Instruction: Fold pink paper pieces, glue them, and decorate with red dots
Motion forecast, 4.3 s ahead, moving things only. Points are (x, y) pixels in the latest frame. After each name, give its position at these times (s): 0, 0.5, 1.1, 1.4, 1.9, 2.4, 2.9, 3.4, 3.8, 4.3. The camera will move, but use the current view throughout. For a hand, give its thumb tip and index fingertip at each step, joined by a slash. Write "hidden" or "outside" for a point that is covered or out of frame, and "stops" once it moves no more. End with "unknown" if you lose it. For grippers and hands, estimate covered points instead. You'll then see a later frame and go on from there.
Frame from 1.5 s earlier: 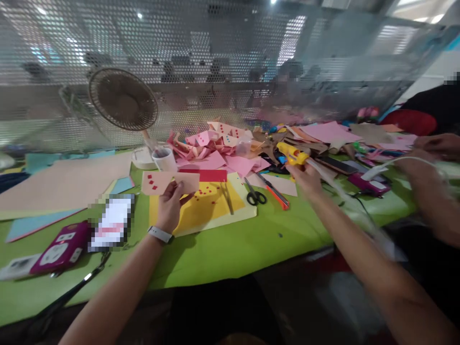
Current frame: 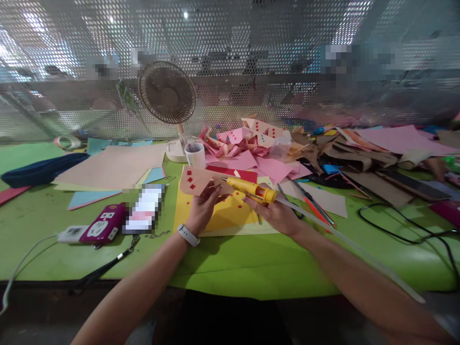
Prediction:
yellow hot glue gun: (252, 190) (252, 190) (251, 190) (251, 190) (250, 191) (251, 191) (250, 191) (250, 193) (250, 193) (297, 169)
right hand: (245, 199)/(246, 196) (246, 199)/(245, 196) (245, 200)/(244, 195) (246, 200)/(245, 194) (246, 200)/(248, 198) (246, 200)/(252, 199) (247, 200)/(252, 199) (247, 202)/(255, 200) (247, 201)/(254, 201) (285, 179)/(290, 166)

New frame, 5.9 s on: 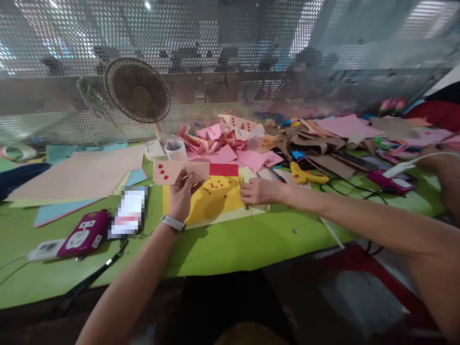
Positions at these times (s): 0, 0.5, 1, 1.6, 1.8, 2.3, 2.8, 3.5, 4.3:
pale pink paper strip with red diamonds: (181, 172) (179, 172) (178, 171) (182, 172) (182, 173) (186, 176) (186, 175) (201, 179) (201, 181)
metal tweezers: (244, 194) (248, 177) (246, 167) (239, 170) (243, 169) (241, 171) (241, 170) (243, 163) (242, 164)
left hand: (195, 173)/(192, 172) (193, 173)/(191, 172) (192, 172)/(189, 171) (194, 174)/(190, 174) (195, 174)/(191, 174) (197, 177)/(194, 178) (197, 177)/(194, 178) (212, 183)/(210, 182) (214, 184)/(210, 182)
right hand: (244, 196)/(247, 200) (248, 176)/(250, 173) (241, 170)/(241, 178) (228, 172)/(231, 178) (230, 171)/(232, 179) (229, 171)/(232, 178) (229, 171)/(232, 177) (230, 165)/(231, 170) (229, 166)/(230, 170)

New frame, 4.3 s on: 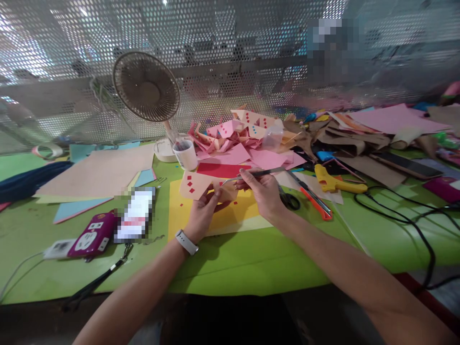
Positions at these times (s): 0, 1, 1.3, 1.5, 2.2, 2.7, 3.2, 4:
metal tweezers: (255, 174) (256, 174) (256, 175) (256, 175) (257, 176) (270, 181) (256, 187) (251, 184)
right hand: (240, 171)/(241, 175) (240, 171)/(241, 175) (240, 171)/(241, 175) (240, 172)/(241, 175) (243, 170)/(242, 174) (259, 167)/(242, 165) (238, 180)/(230, 171) (240, 178)/(231, 167)

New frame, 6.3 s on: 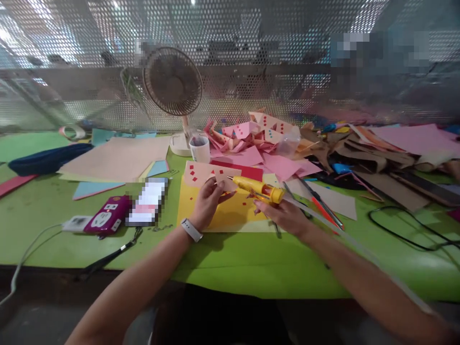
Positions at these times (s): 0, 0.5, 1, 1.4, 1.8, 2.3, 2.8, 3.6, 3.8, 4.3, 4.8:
pale pink paper strip with red diamonds: (210, 176) (211, 176) (211, 176) (212, 176) (212, 175) (212, 175) (212, 176) (206, 172) (205, 172) (195, 169) (191, 168)
yellow hot glue gun: (259, 189) (255, 192) (256, 192) (255, 192) (255, 191) (254, 192) (257, 193) (348, 189) (342, 189) (343, 195) (343, 195)
metal tweezers: (277, 227) (277, 227) (277, 227) (277, 227) (277, 227) (277, 227) (277, 227) (277, 227) (277, 227) (295, 224) (284, 190)
small red paper diamond: (213, 172) (214, 173) (216, 173) (216, 173) (217, 173) (216, 173) (216, 173) (209, 167) (209, 168) (201, 166) (192, 165)
left hand: (227, 183)/(227, 182) (229, 184)/(228, 182) (229, 185)/(229, 182) (230, 186)/(230, 181) (230, 186)/(230, 182) (230, 186)/(230, 181) (230, 185)/(229, 180) (225, 180)/(217, 182) (224, 180)/(216, 183) (215, 175)/(207, 176) (210, 174)/(204, 176)
right hand: (254, 202)/(252, 200) (252, 203)/(247, 199) (252, 202)/(251, 202) (252, 202)/(251, 202) (253, 202)/(253, 203) (253, 203)/(254, 203) (257, 202)/(256, 201) (340, 200)/(345, 187) (343, 200)/(344, 188) (280, 215)/(275, 219) (278, 186)/(280, 182)

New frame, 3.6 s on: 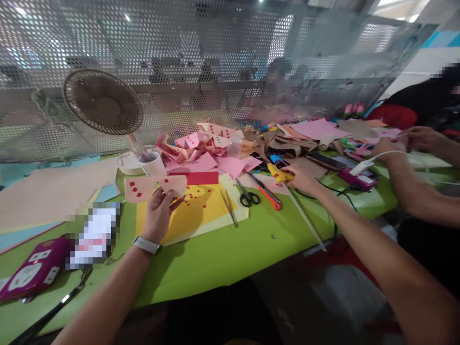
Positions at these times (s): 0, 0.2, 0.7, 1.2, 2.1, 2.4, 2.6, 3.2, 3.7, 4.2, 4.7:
pale pink paper strip with red diamonds: (156, 187) (155, 187) (143, 187) (139, 186) (141, 187) (143, 187) (144, 188) (146, 188) stops
metal tweezers: (229, 207) (229, 207) (228, 208) (224, 178) (209, 174) (208, 177) (211, 177) (204, 184) stops
small red paper diamond: (158, 182) (158, 182) (149, 183) (140, 183) (141, 183) (142, 181) (144, 183) (146, 184) hidden hidden hidden
left hand: (176, 190)/(171, 194) (176, 190)/(170, 195) (165, 188)/(159, 191) (161, 188)/(156, 191) (162, 188)/(158, 192) (164, 188)/(159, 193) (165, 188)/(160, 193) (165, 189)/(161, 194) (167, 190)/(165, 191) stops
right hand: (278, 184)/(279, 173) (280, 184)/(279, 174) (234, 208)/(232, 213) (225, 185)/(227, 181) (199, 175)/(197, 180) (196, 172)/(197, 178) (195, 176)/(197, 178) (192, 187)/(194, 187) stops

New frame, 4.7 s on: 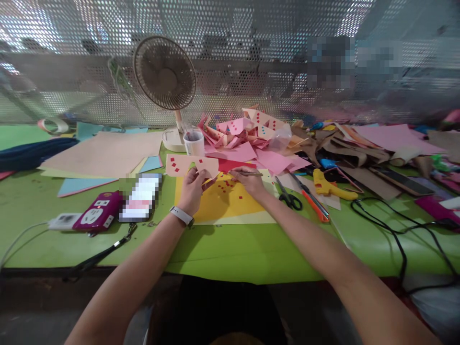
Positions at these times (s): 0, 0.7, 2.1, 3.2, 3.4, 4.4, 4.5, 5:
pale pink paper strip with red diamonds: (192, 165) (193, 166) (205, 169) (207, 168) (207, 167) (210, 169) stops
metal tweezers: (244, 173) (244, 174) (254, 178) (250, 186) (251, 186) (259, 175) (257, 177) (254, 182)
left hand: (208, 170)/(206, 170) (209, 170)/(205, 173) (222, 175)/(220, 175) (223, 176)/(222, 176) (224, 177)/(223, 175) (224, 178)/(224, 175) (226, 180)/(226, 175) (225, 178)/(226, 178)
right hand: (231, 171)/(232, 172) (230, 171)/(232, 173) (232, 175)/(229, 172) (230, 182)/(223, 177) (230, 181)/(222, 177) (240, 166)/(234, 158) (236, 169)/(232, 161) (233, 171)/(229, 169)

